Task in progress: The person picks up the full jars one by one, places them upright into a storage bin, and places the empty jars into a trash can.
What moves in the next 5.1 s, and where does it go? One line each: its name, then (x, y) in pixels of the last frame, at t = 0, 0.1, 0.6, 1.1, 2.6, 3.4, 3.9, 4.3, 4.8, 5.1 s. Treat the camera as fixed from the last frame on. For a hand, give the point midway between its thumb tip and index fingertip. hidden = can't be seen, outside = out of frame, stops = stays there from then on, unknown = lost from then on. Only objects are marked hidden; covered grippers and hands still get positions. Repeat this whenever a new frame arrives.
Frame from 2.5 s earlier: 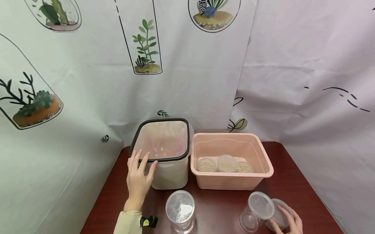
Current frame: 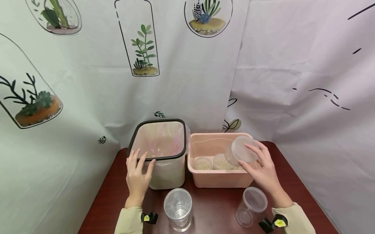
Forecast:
short clear plastic jar with lid: (242, 151) (238, 150) (219, 145) (197, 139) (166, 140) (162, 149) (160, 154) stops
right hand: (242, 157) (238, 156) (217, 150) (195, 144) (160, 144) (160, 146) (165, 148) (180, 153) (195, 160) (201, 166)

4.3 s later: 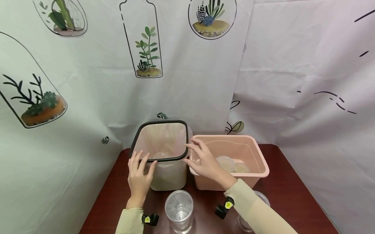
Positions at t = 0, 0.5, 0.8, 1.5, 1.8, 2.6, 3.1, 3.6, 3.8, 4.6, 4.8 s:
tall slim clear plastic jar with lid: (254, 211) (254, 211) (254, 211) (254, 211) (254, 211) (254, 211) (245, 199) (242, 187) (240, 176) (231, 156) (224, 149)
right hand: (181, 154) (197, 162) (203, 168) (228, 184) (238, 188) (247, 202) (246, 203) (249, 192) (250, 185) (240, 164) (234, 157)

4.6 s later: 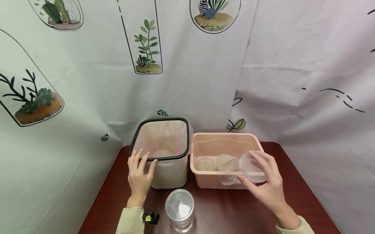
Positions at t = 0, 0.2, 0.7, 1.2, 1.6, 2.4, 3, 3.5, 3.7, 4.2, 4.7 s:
tall slim clear plastic jar with lid: (244, 170) (238, 163) (219, 147) (198, 137) (183, 134) (170, 143) (173, 154) stops
right hand: (244, 166) (238, 158) (219, 143) (195, 135) (175, 134) (160, 145) (167, 146) (173, 156) (175, 163) (179, 183) (179, 202)

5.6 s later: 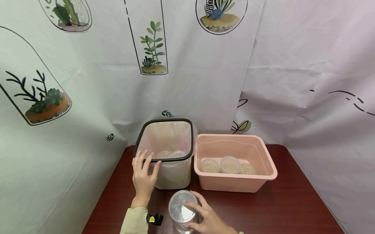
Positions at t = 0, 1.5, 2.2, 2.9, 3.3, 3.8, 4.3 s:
large clear plastic jar with lid: (183, 211) (191, 174) (188, 141) (175, 132) (163, 137) (165, 148) (165, 148)
right hand: (182, 219) (194, 178) (196, 144) (175, 135) (163, 143) (162, 142) (165, 144)

